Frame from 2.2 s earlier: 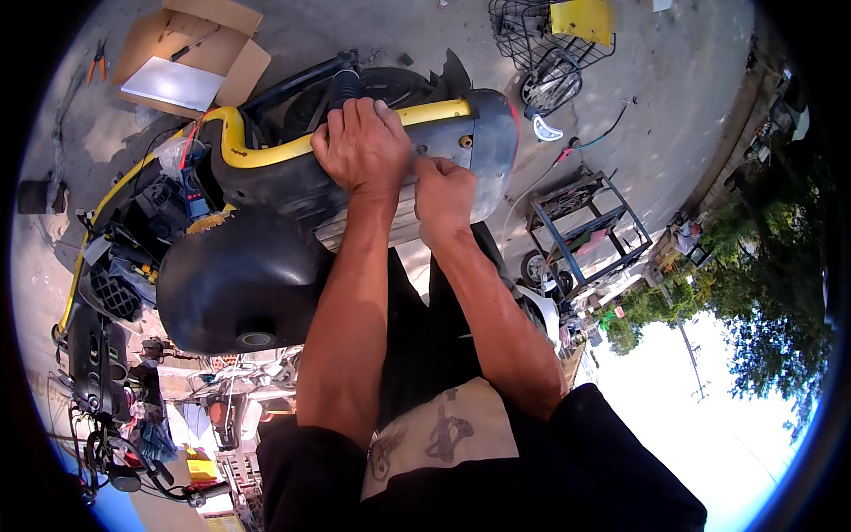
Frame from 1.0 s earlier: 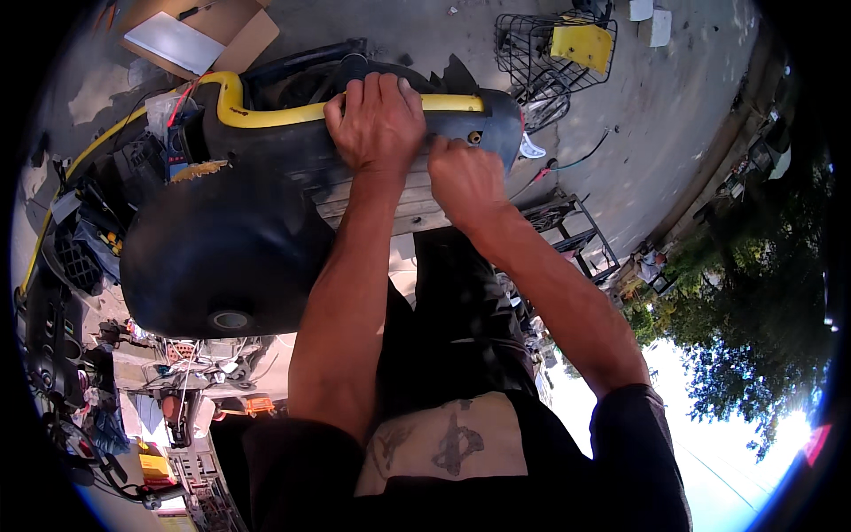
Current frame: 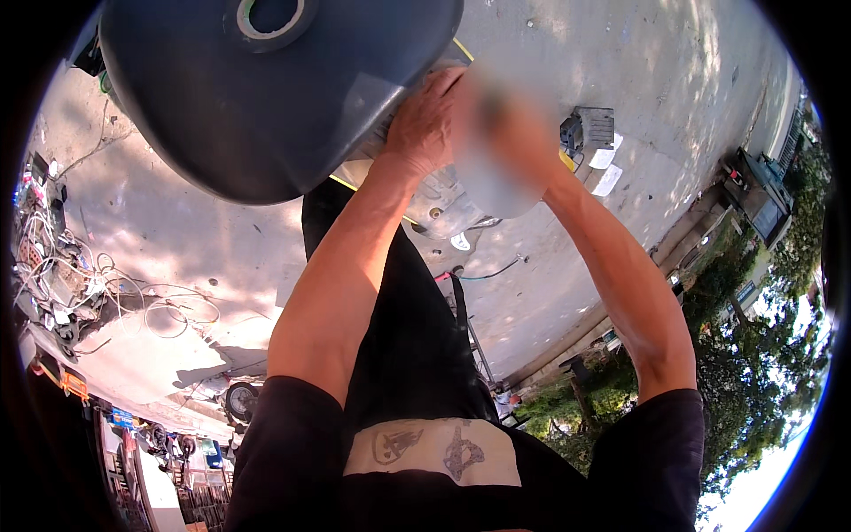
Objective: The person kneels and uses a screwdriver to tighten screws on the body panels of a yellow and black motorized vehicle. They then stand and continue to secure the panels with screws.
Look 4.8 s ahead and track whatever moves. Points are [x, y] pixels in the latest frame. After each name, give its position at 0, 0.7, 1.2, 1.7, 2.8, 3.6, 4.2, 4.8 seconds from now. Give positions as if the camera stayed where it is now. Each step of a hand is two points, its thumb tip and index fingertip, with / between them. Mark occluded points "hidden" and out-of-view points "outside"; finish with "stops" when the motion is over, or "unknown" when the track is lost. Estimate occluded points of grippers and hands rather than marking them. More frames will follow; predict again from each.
left hand: [466, 115]/[478, 91] [467, 116]/[475, 100] [462, 96]/[472, 77] [463, 93]/[473, 77] [459, 90]/[470, 73] [457, 91]/[468, 75] stops
right hand: [490, 121]/[497, 118] [497, 119]/[499, 106] [497, 116]/[508, 115] [497, 113]/[504, 98] [505, 117]/[502, 100] [497, 119]/[496, 111] stops

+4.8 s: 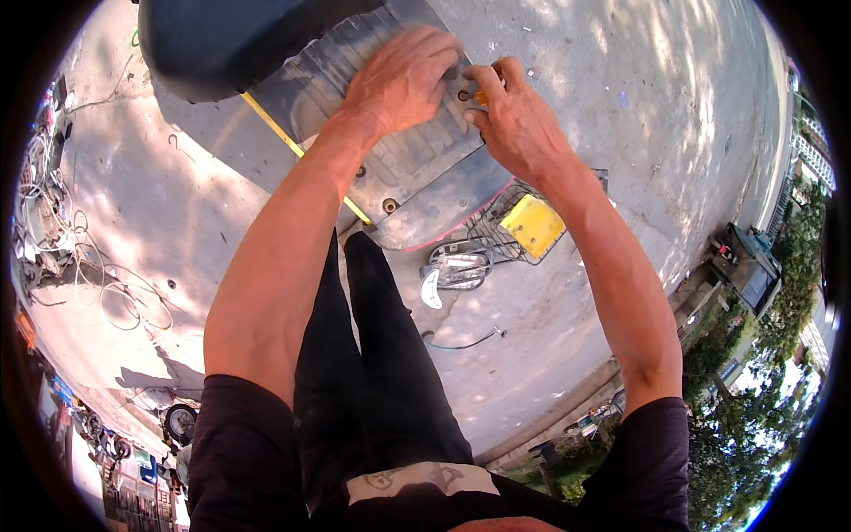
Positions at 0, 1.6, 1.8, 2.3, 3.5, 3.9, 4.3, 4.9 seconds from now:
orange-handled screwdriver: [480, 97] [474, 98] [503, 104] [495, 119] [489, 118] [471, 119] [472, 107] [483, 109]
left hand: [432, 78]/[451, 59] [430, 83]/[445, 67] [431, 94]/[454, 79] [442, 105]/[448, 97] [438, 109]/[443, 102] [438, 108]/[446, 92] stops
right hand: [475, 106]/[481, 95] [479, 106]/[475, 95] [487, 101]/[493, 94] [487, 114]/[500, 108] [478, 118]/[495, 109] [461, 125]/[476, 108] [469, 122]/[477, 102] [475, 112]/[478, 99]

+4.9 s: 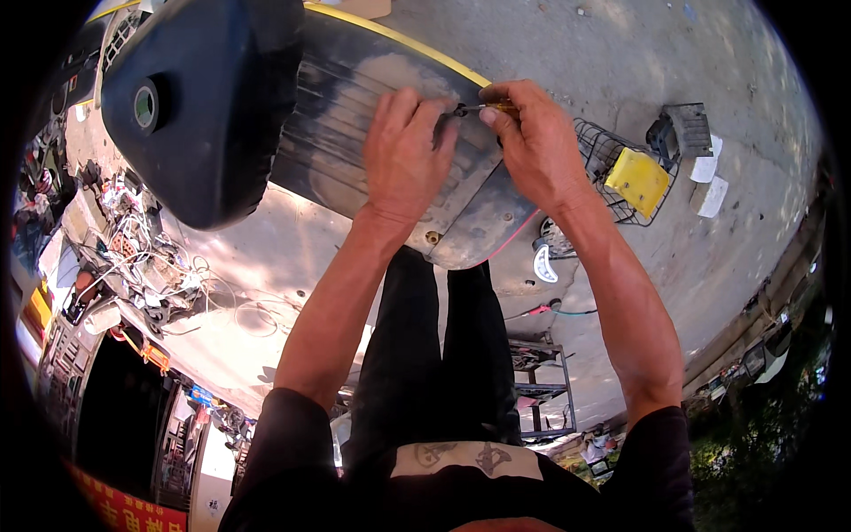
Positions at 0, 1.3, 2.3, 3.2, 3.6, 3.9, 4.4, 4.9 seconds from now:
orange-handled screwdriver: [497, 108] [536, 104] [401, 399] hidden hidden hidden hidden hidden
left hand: [447, 124]/[448, 104] [403, 97]/[396, 85] [480, 338]/[482, 333] [563, 365]/[563, 362] [554, 453]/[556, 452] [493, 434]/[494, 432] [489, 426]/[492, 425] [514, 441]/[514, 437]
right hand: [489, 116]/[488, 98] [518, 94]/[525, 90] [407, 397]/[403, 392] [500, 419]/[499, 419] stops

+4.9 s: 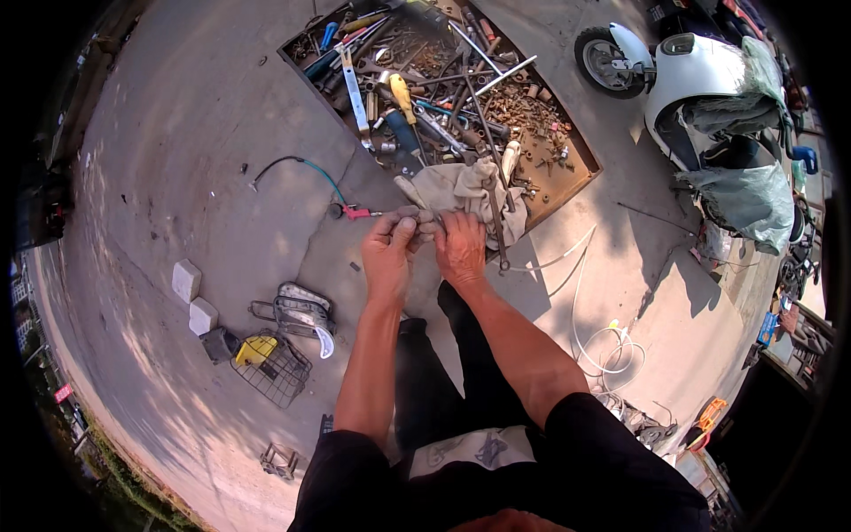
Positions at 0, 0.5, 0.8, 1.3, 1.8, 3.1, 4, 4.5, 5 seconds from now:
orange-handled screwdriver: hidden [301, 416] [305, 474] [318, 496] [322, 489] [321, 484] stops
small dark screw: hidden [289, 418] [304, 474] [322, 499] [326, 489] [325, 487] stops
left hand: [411, 217]/[414, 206] [281, 428]/[283, 419] [304, 479]/[302, 473] [323, 502]/[320, 496] [329, 490]/[330, 488] [333, 485]/[333, 487] [322, 478]/[321, 482] stops
right hand: [435, 228]/[443, 215] [307, 421]/[293, 414] [311, 476]/[300, 474] [319, 498]/[317, 494] [325, 491]/[320, 487] stops

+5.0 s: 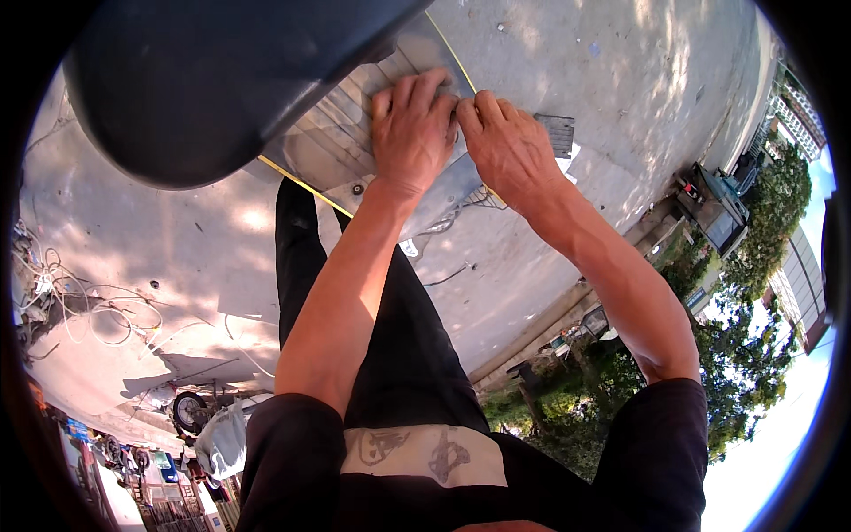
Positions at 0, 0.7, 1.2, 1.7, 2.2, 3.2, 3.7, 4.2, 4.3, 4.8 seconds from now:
orange-handled screwdriver: [465, 112] [465, 110] [464, 119] [461, 118] [458, 115] [486, 262] [470, 311] [518, 258] [526, 247] [605, 142]
left hand: [451, 118]/[454, 104] [451, 118]/[452, 95] [415, 105]/[427, 75] [418, 108]/[425, 81] [416, 109]/[423, 80] [372, 77]/[386, 37] [363, 78]/[373, 37] [366, 101]/[368, 57] [366, 106]/[370, 62] [386, 130]/[392, 87]
right hand: [459, 125]/[475, 111] [468, 125]/[480, 123] [459, 116]/[463, 127] [457, 113]/[462, 129] [454, 123]/[456, 131] [485, 262]/[477, 269] [470, 311]/[467, 315] [520, 256]/[514, 259] [529, 246]/[524, 249] [603, 137]/[598, 140]

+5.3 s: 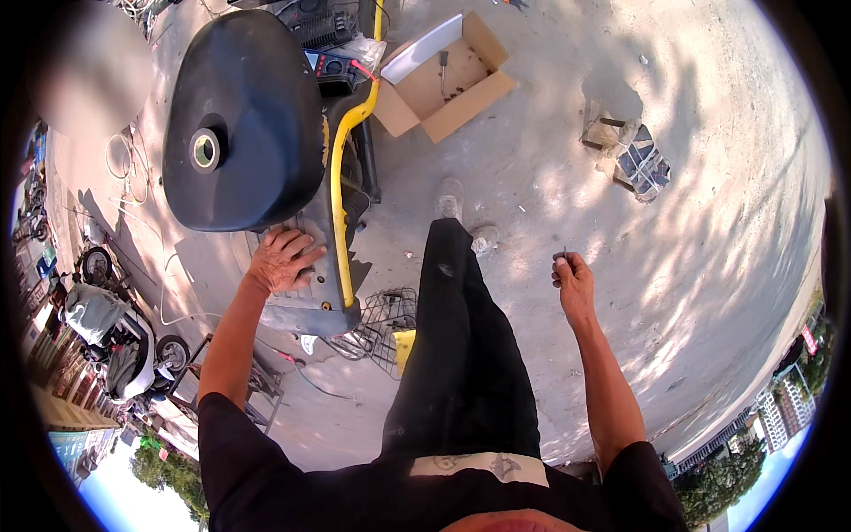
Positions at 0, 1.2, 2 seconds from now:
orange-handled screwdriver: [566, 258] [452, 79] [437, 85]
left hand: [307, 277]/[321, 253] [316, 310]/[292, 292] [302, 261]/[288, 259]
right hand: [558, 260]/[554, 260] [457, 85]/[452, 81] [318, 80]/[320, 66]

